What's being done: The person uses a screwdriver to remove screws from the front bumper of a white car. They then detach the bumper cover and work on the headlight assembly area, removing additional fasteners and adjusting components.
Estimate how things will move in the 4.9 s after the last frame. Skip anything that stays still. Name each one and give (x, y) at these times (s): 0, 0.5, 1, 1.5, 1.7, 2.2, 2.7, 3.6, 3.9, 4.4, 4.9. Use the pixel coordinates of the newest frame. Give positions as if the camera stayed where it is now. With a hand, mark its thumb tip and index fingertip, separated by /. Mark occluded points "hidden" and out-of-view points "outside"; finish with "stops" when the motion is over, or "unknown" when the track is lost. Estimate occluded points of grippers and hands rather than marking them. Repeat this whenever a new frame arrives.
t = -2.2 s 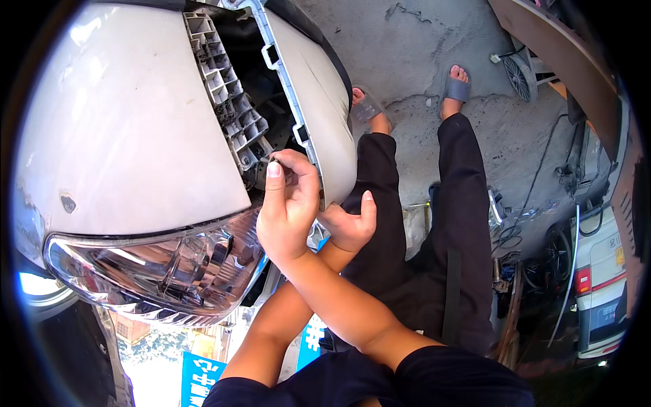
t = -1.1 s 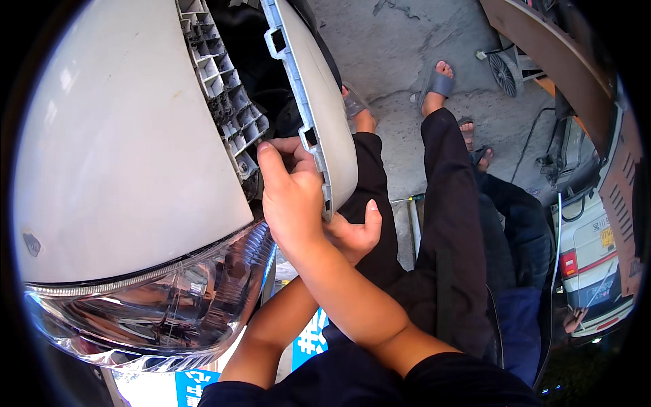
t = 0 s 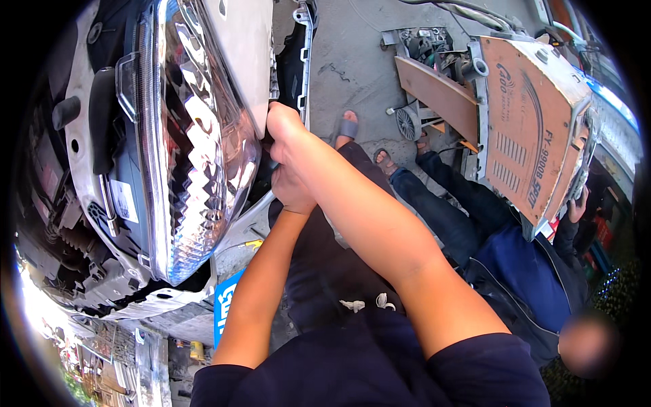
white front bumper cover: (305, 86) (294, 96) (288, 100) (295, 97) stops
left hand: (315, 167)/(299, 164) (304, 171)/(294, 165) (299, 177)/(290, 174) (303, 170)/(295, 166) (304, 170)/(294, 164) (306, 168)/(294, 171) (303, 168)/(295, 165) (307, 165)/(301, 155) (308, 167)/(304, 156) (306, 163)/(300, 158) (308, 164)/(300, 161)

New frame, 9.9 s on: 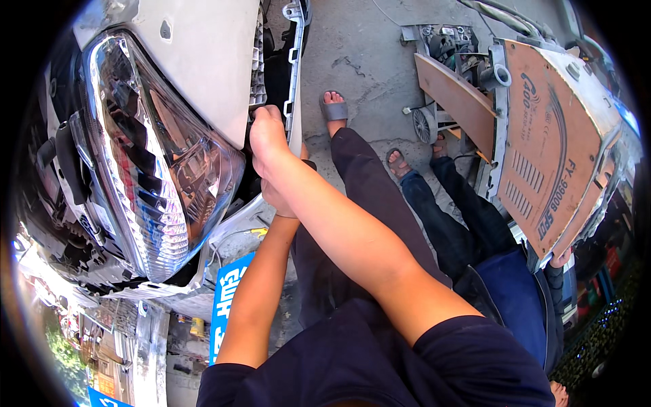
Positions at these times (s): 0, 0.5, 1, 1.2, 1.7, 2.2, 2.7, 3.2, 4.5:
white front bumper cover: (295, 94) (294, 94) (277, 117) (264, 120) (244, 121) (237, 121) (226, 124) (225, 132) (308, 81)
left hand: (303, 160)/(295, 158) (306, 169)/(288, 165) (295, 188)/(271, 191) (298, 194)/(271, 174) (288, 193)/(265, 173) (277, 199)/(254, 179) (277, 198)/(256, 178) (279, 193)/(256, 176) (314, 172)/(278, 165)
right hand: (259, 110)/(250, 111) (257, 110)/(250, 110) (257, 120)/(247, 119) (246, 123)/(238, 127) (244, 113)/(243, 110) (326, 66)/(325, 65) (302, 86)/(301, 84) (258, 114)/(257, 110) (267, 108)/(267, 107)

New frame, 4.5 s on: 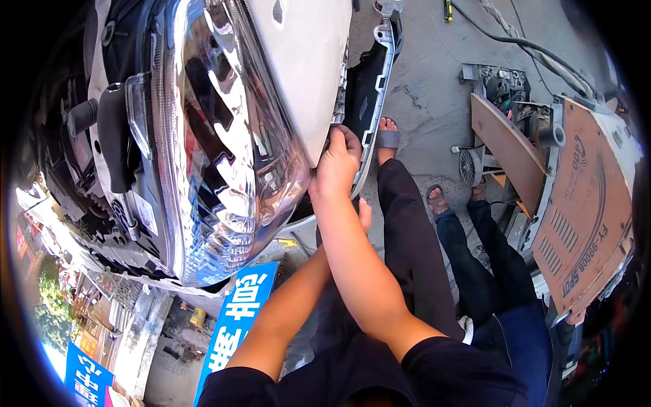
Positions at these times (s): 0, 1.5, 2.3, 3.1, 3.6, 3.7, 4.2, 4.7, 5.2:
white front bumper cover: (376, 107) (372, 106) (387, 96) (382, 99) stops
left hand: (367, 200)/(332, 186) (358, 196)/(360, 177) (370, 185)/(362, 164) (368, 186)/(363, 162) (369, 185)/(363, 158) (369, 184)/(363, 156) (368, 185)/(362, 162) (366, 184)/(360, 163) (361, 186)/(359, 164)
right hand: (337, 127)/(335, 125) (324, 130)/(316, 127) (332, 130)/(319, 130) (327, 130)/(323, 129) (326, 131)/(322, 127) (324, 130)/(320, 128) (325, 130)/(321, 126) (324, 128)/(318, 127) (325, 129)/(317, 129)

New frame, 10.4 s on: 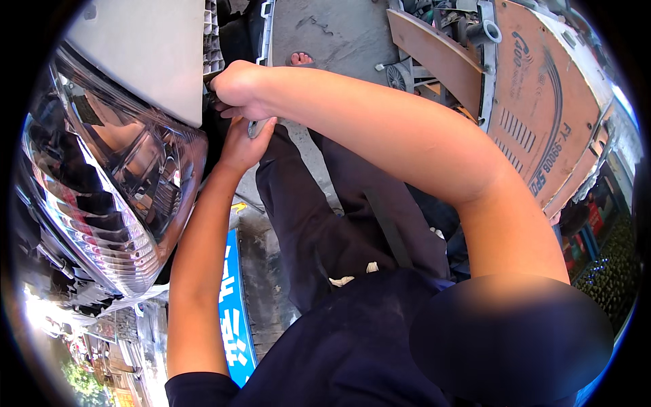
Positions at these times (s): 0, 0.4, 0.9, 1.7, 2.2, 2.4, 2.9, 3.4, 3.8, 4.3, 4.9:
white front bumper cover: (261, 41) (264, 37) (268, 109) (246, 78) (249, 70) (249, 72) (246, 73) (247, 62) (246, 62) (246, 59) (242, 59)
black-handled socket screwdriver: hidden hidden (37, 260) outside (219, 15) (218, 19) (215, 24) (279, 63) (264, 71) (254, 71) (252, 75)
small dark screw: (210, 84) hidden hidden hidden hidden hidden hidden (199, 103) (199, 103) hidden hidden
left hand: (272, 125)/(264, 108) (273, 123)/(264, 105) (274, 117)/(264, 98) (259, 129)/(243, 107) (253, 94)/(233, 97) (258, 88)/(243, 95) (257, 115)/(241, 116) (261, 112)/(246, 115) stops

